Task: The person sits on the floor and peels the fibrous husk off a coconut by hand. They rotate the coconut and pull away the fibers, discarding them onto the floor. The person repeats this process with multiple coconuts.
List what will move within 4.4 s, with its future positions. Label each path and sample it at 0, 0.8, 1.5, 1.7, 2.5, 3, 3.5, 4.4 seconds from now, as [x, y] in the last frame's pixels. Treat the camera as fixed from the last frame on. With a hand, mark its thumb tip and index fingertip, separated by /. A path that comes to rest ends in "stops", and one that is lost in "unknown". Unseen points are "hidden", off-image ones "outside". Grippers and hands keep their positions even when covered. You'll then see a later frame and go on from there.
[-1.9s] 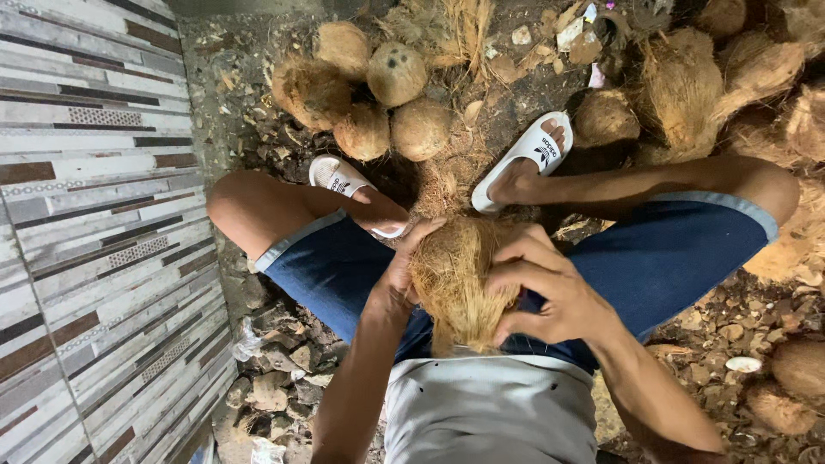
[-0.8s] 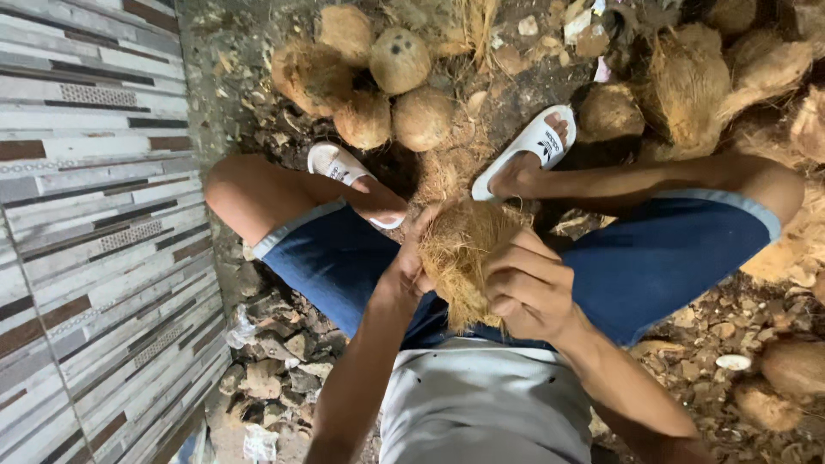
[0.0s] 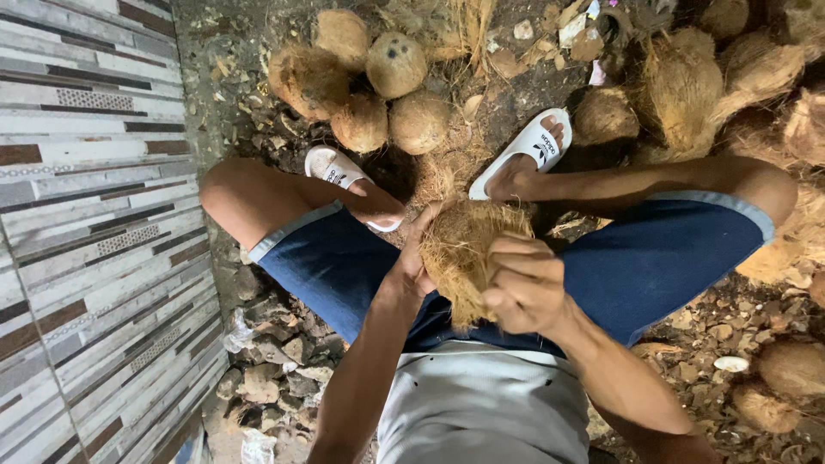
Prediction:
fibrous tan coconut: [472, 258] [473, 261] [477, 255] [479, 254] [478, 249] [474, 249] [470, 241] [468, 237]
left hand: [423, 277]/[462, 207] [434, 215]/[473, 208] [456, 208]/[476, 204] [464, 229]/[486, 208] [469, 235]/[489, 211] [451, 213]/[478, 207] [441, 200]/[462, 197] [443, 197]/[462, 190]
right hand: [490, 296]/[500, 308] [488, 288]/[502, 304] [498, 264]/[506, 289] [520, 230]/[529, 276] [517, 204]/[528, 260] [498, 222]/[510, 271] [531, 241]/[510, 251] [528, 248]/[499, 227]

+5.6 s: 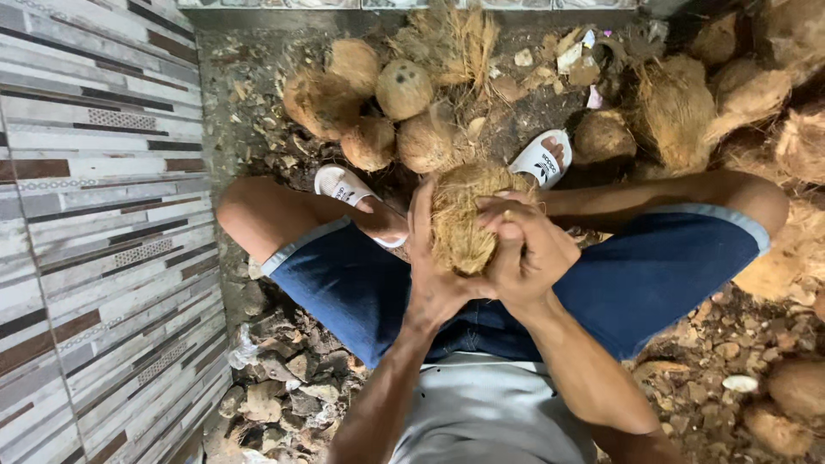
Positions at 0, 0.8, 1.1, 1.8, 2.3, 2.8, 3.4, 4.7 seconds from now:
fibrous tan coconut: [474, 217] [457, 220] [459, 218] [462, 243] [469, 244] [472, 244] [471, 257] [452, 224]
tuft of coconut husk fibers: hidden hidden hidden hidden hidden hidden [521, 234] [557, 186]
left hand: [495, 306]/[428, 186] [477, 234]/[440, 192] [482, 238]/[441, 193] [486, 212]/[467, 189] [506, 227]/[458, 192] [500, 245]/[471, 221] [497, 224]/[466, 210] [429, 178]/[407, 186]
right hand: [499, 219]/[480, 229] [470, 237]/[473, 192] [495, 202]/[474, 220] [498, 246]/[473, 235] [545, 230]/[520, 265] [558, 213]/[533, 248] [532, 241]/[514, 273] [563, 195]/[539, 237]

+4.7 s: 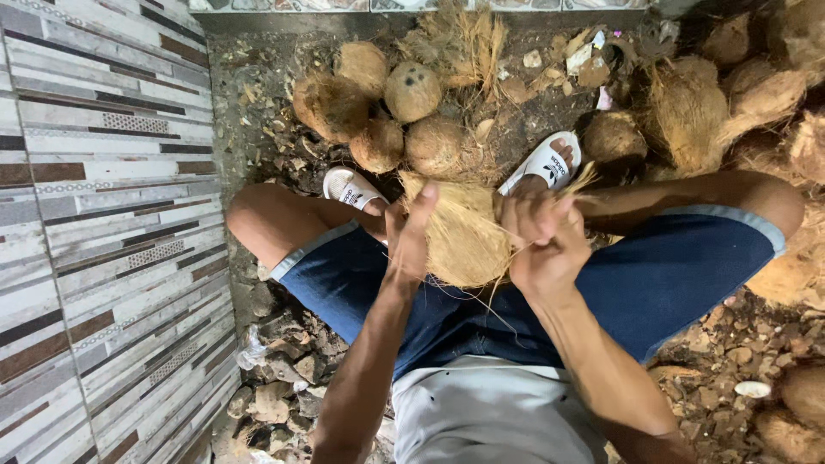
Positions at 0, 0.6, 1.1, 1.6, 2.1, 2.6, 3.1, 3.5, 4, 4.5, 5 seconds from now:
fibrous tan coconut: [460, 232] [451, 227] [448, 226] [460, 227] [467, 206] [461, 251] [477, 253] [481, 253] [448, 242] [473, 219] [433, 216]
tuft of coconut husk fibers: [565, 196] [556, 185] [548, 212] [532, 239] [593, 199] [489, 241] [489, 281] [507, 298] [549, 261] [522, 202] [486, 267]
left hand: [438, 188]/[415, 194] [422, 169]/[406, 184] [414, 185]/[381, 205] [426, 194]/[420, 188] [450, 198]/[434, 197] [478, 203]/[454, 210] [493, 223]/[473, 217] [506, 223]/[489, 218] [470, 209]/[445, 211] [442, 191]/[425, 189] [416, 185]/[408, 197]
right hand: [571, 205]/[547, 246] [564, 200]/[557, 243] [554, 216]/[526, 253] [534, 255]/[527, 296] [591, 213]/[562, 248] [492, 242]/[487, 282] [482, 281]/[490, 322] [509, 306]/[512, 347] [544, 277]/[534, 308] [512, 212]/[512, 204] [482, 279]/[478, 273]

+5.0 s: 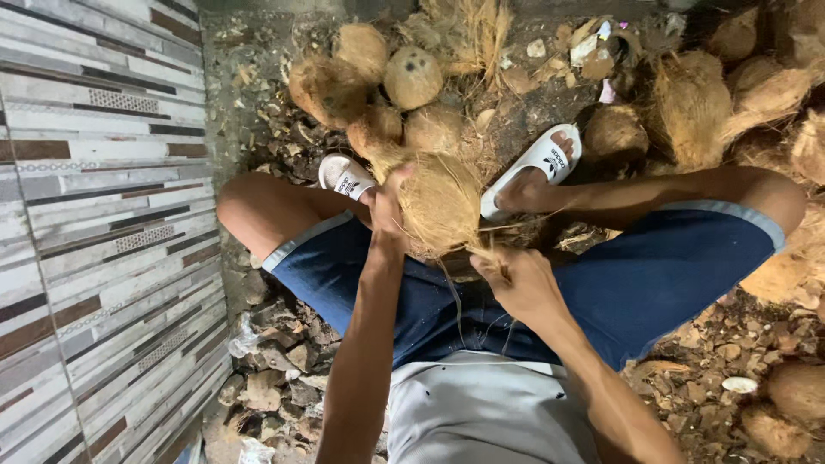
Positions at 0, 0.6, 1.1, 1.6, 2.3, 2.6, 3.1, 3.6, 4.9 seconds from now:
fibrous tan coconut: [434, 201] [405, 177] [429, 193] [444, 199] [440, 197] [442, 209] [448, 182] [473, 202] [486, 250]
tuft of coconut husk fibers: [487, 254] [560, 229] [528, 139] [518, 133] hidden hidden hidden hidden hidden
left hand: [418, 168]/[409, 180] [374, 148]/[373, 149] [431, 163]/[386, 181] [443, 175]/[405, 182] [440, 175]/[406, 192] [439, 191]/[408, 199] [452, 163]/[430, 171] [493, 225]/[444, 163] [430, 216]/[459, 211]
right hand: [482, 267]/[479, 260] [559, 232]/[573, 273] [503, 173]/[515, 154] [509, 137]/[504, 136] [459, 42]/[508, 10] [454, 66]/[487, 18] [475, 116]/[487, 116] [497, 229]/[494, 163] [519, 266]/[515, 217]

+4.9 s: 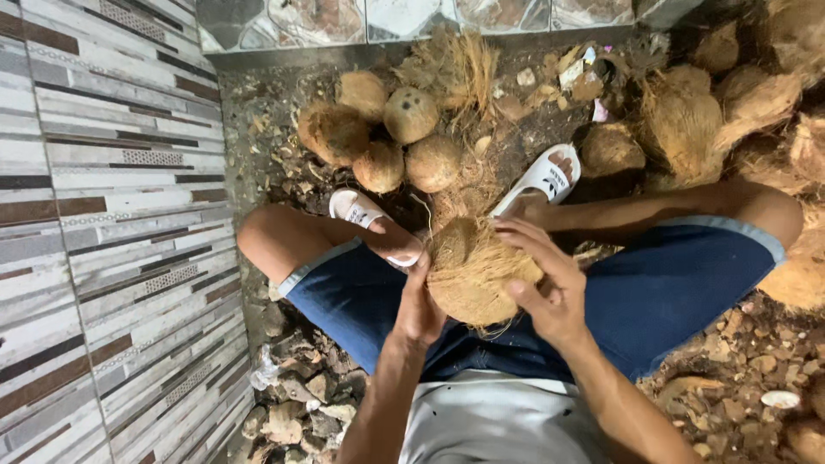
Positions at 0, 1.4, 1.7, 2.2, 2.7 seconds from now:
fibrous tan coconut: [480, 271] [471, 273] [468, 275] [458, 266] [462, 270]
left hand: [425, 242]/[455, 235] [416, 245]/[449, 237] [417, 255]/[445, 240] [406, 262]/[429, 240] [410, 263]/[438, 235]
right hand: [507, 285]/[500, 238] [516, 262]/[511, 238] [505, 259]/[507, 243] [507, 230]/[501, 231] [513, 252]/[509, 247]

